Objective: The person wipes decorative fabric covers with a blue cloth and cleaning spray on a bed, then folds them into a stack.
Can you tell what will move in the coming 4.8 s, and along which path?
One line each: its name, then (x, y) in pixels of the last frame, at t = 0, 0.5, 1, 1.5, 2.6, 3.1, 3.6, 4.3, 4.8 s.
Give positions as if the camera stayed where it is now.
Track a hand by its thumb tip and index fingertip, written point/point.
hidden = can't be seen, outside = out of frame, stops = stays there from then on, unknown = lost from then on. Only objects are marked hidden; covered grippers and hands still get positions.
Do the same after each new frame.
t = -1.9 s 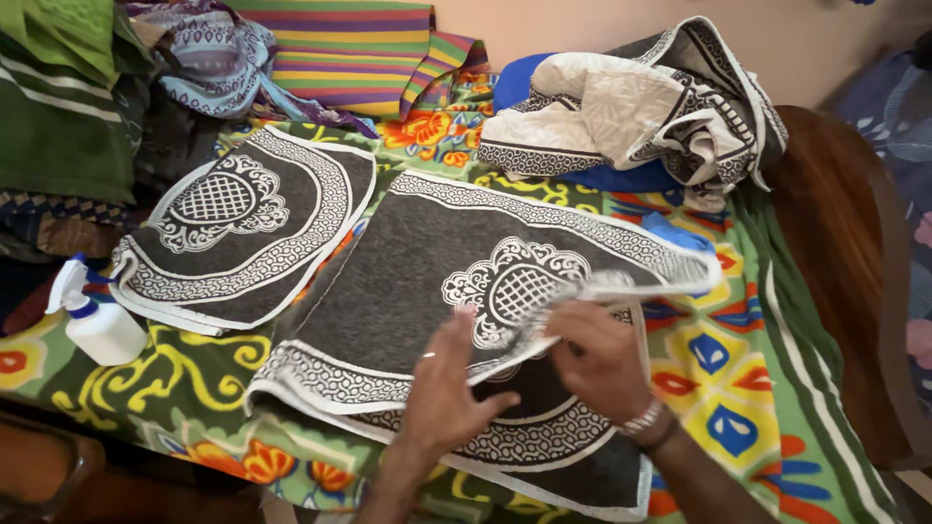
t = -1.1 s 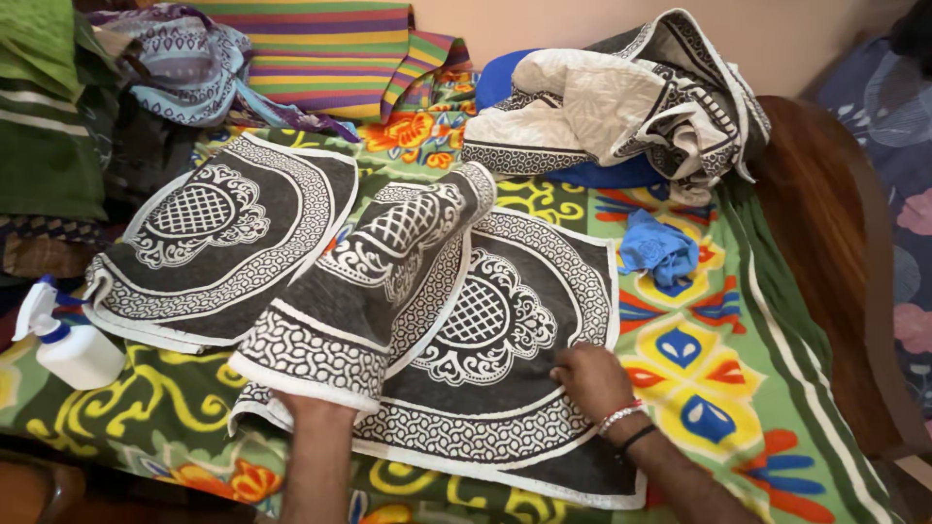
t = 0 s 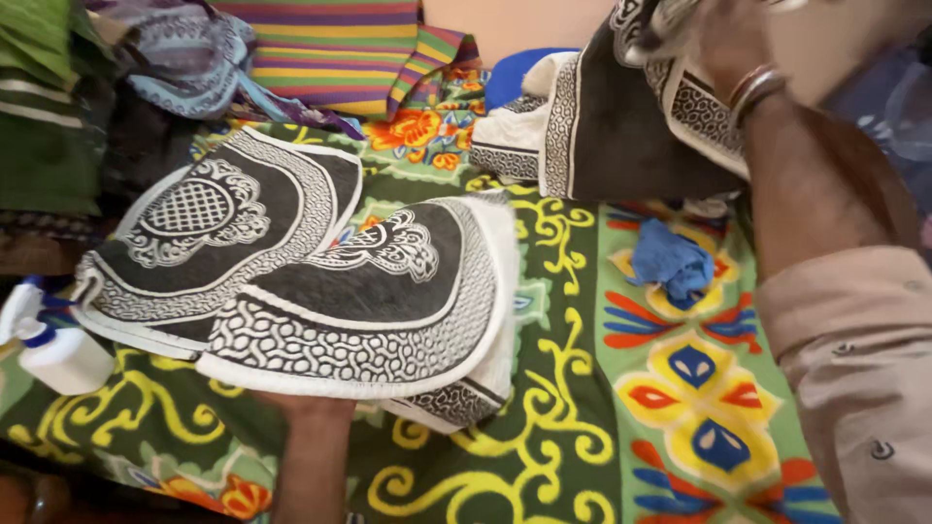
dark grey arched cover with white medallion: (371, 298) (418, 327) (447, 349) (596, 227) (462, 330) (522, 305) outside (468, 377) (465, 389)
dark grey cover with white patterned border: (648, 109) (668, 127) stops
left hand: (300, 326)/(299, 297) (372, 343)/(359, 314) (465, 379)/(468, 334) (262, 306)/(256, 290) (268, 277)/(295, 285) (43, 193)/(49, 171) outside (220, 439)/(231, 405) (278, 427)/(289, 407)
right hand: (697, 26)/(718, 10) (677, 397)/(689, 358) (499, 417)/(510, 347) (792, 50)/(807, 31) (659, 319)/(645, 305) (807, 260)/(815, 214) (763, 71)/outside (711, 453)/(695, 442) (665, 410)/(647, 397)

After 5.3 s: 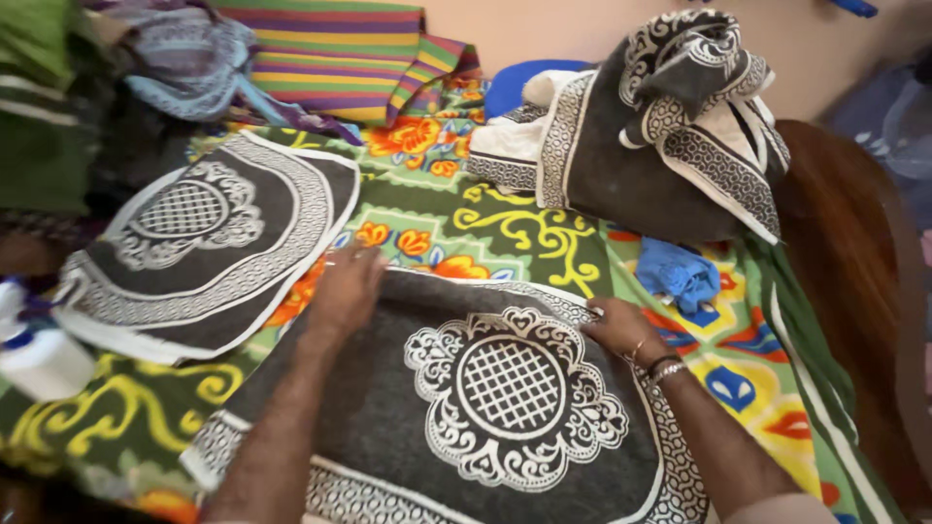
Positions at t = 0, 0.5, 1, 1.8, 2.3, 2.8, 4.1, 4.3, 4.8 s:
dark grey arched cover with white medallion: (466, 393) (482, 374) (489, 334) (460, 352) (462, 357) (462, 357) (486, 329) (486, 335) (479, 334)
dark grey cover with white patterned border: (663, 146) (663, 146) (663, 146) (664, 118) (663, 153) stops
blue cleaning cloth: (677, 277) (677, 277) (681, 251) (711, 52) (535, 362) (605, 392) (597, 422) (612, 412) (633, 394)
left hand: (381, 264)/(375, 250) (376, 278)/(385, 261) (534, 335)/(520, 285) (533, 408)/(515, 360) (515, 393)/(502, 349) (498, 511)/(517, 456) (332, 416)/(324, 409) (288, 378)/(293, 363) (258, 407)/(273, 397)
right hand: (582, 325)/(588, 304) (606, 298)/(617, 289) (671, 263)/(700, 243) (696, 75)/(721, 50) (560, 398)/(542, 356) (612, 419)/(612, 376) (574, 459)/(597, 416) (604, 448)/(607, 402) (639, 414)/(631, 379)

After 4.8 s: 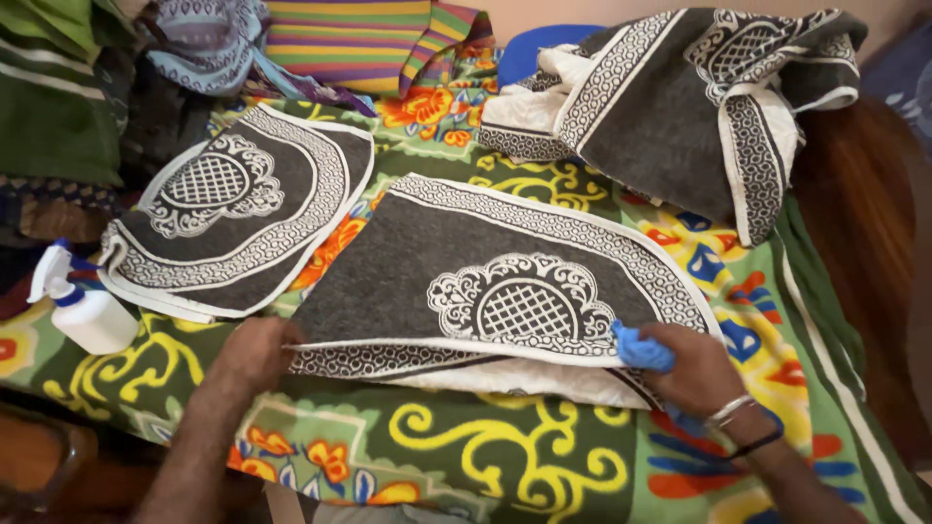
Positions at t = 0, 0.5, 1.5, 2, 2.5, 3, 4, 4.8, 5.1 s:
dark grey arched cover with white medallion: (495, 291) (578, 63) (504, 288) stops
blue cleaning cloth: (641, 349) (900, 33) (659, 400) (664, 421) (589, 408) (547, 353) (621, 338) (543, 377) (582, 323)
left hand: (288, 354)/(301, 346) outside (349, 393)/(330, 351) (520, 444)/(518, 420) (550, 456)/(537, 440) (536, 383)/(530, 361) (528, 387)/(523, 351) (523, 388)/(509, 352) (521, 387)/(509, 350)
right hand: (646, 367)/(639, 335) (801, 57)/(841, 8) (667, 436)/(662, 398) (671, 451)/(667, 404) (613, 454)/(595, 417) (540, 402)/(558, 360) (632, 369)/(633, 346) (572, 413)/(557, 393) (580, 361)/(584, 338)

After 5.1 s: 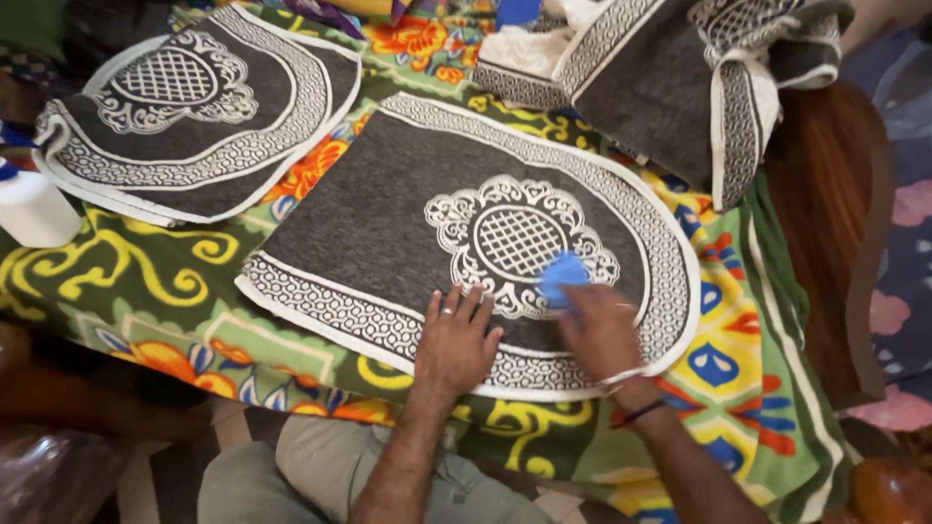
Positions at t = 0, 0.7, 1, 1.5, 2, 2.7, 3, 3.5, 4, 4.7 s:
blue cleaning cloth: (564, 278) (491, 311) (558, 295) (565, 275) (582, 272) (554, 304) (643, 288) (617, 282) (566, 272) (590, 260)
left hand: (493, 334)/(486, 298) (475, 325)/(473, 297) (463, 331)/(447, 296) (492, 324)/(475, 285) (492, 323)/(475, 283) (507, 324)/(496, 284) (531, 326)/(522, 286) stops
right hand: (556, 315)/(563, 293) (495, 355)/(494, 328) (554, 321)/(563, 299) (561, 298)/(573, 277) (576, 294)/(583, 277) (543, 348)/(551, 326) (646, 313)/(647, 296) (619, 307)/(618, 296) (571, 301)/(568, 286) (606, 281)/(596, 268)

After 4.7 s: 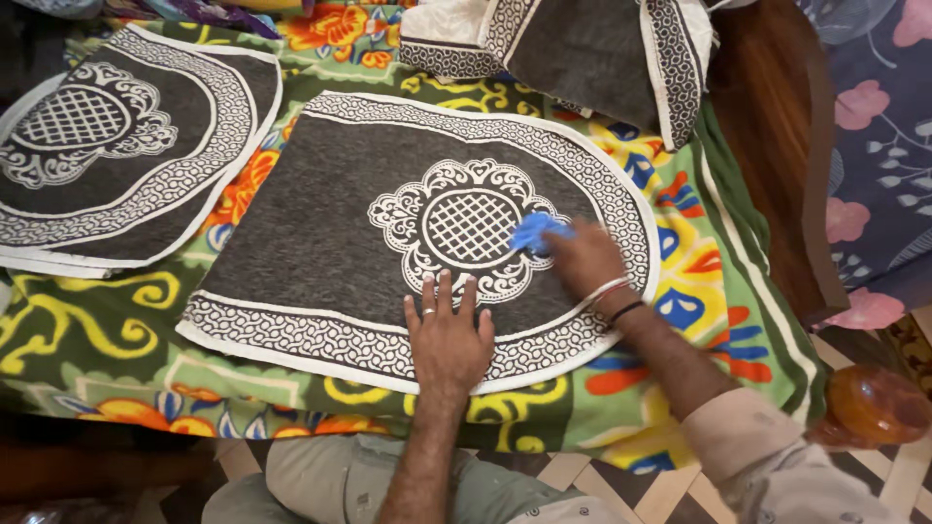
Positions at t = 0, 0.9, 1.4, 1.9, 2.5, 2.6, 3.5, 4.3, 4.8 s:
blue cleaning cloth: (537, 233) (503, 242) (536, 221) (551, 208) (503, 193) (460, 218) (541, 181) (466, 231) (499, 192)
left hand: (486, 314)/(469, 277) (487, 300)/(465, 278) (478, 291)/(457, 252) (474, 291)/(452, 256) (468, 278)/(466, 239) (469, 279)/(462, 243) (474, 280)/(450, 227) (467, 268)/(439, 227) (470, 266)/(442, 224)
right hand: (558, 250)/(545, 238) (506, 283)/(502, 262) (526, 252)/(525, 239) (546, 237)/(545, 224) (496, 217)/(497, 190) (465, 247)/(459, 225) (552, 202)/(544, 192) (474, 274)/(462, 260) (508, 221)/(498, 205)

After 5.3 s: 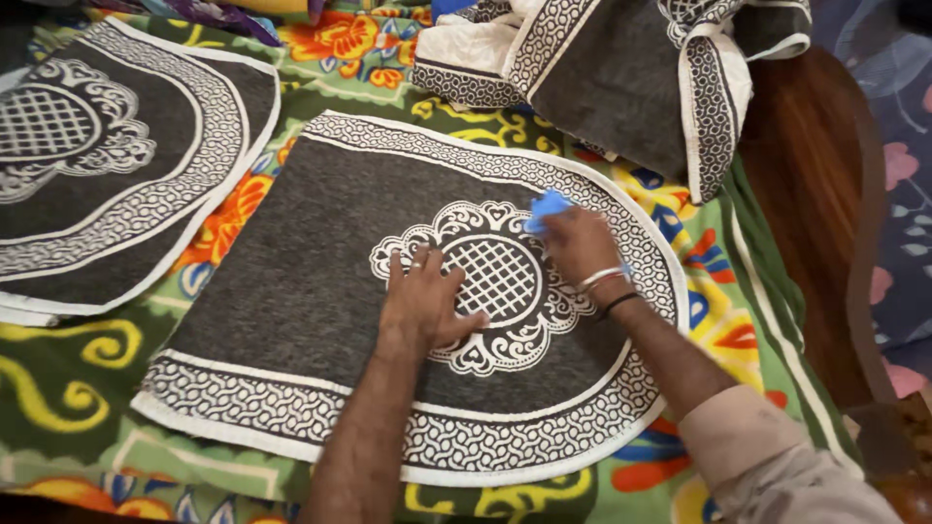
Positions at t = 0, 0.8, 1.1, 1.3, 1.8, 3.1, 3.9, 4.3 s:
blue cleaning cloth: (548, 211) (473, 213) (545, 189) (475, 203) (476, 178) (469, 149) (568, 166) (628, 220)
left hand: (484, 315)/(456, 275) (462, 246)/(451, 193) (469, 258)/(441, 197) (468, 264)/(438, 197) (469, 263)/(437, 200) (466, 260)/(435, 200) (471, 272)/(451, 232) (485, 285)/(459, 241)
right hand: (542, 234)/(538, 222) (483, 241)/(472, 229) (550, 195)/(542, 186) (490, 236)/(474, 219) (501, 208)/(484, 192) (478, 169)/(465, 163) (573, 190)/(570, 188) (628, 241)/(623, 235)

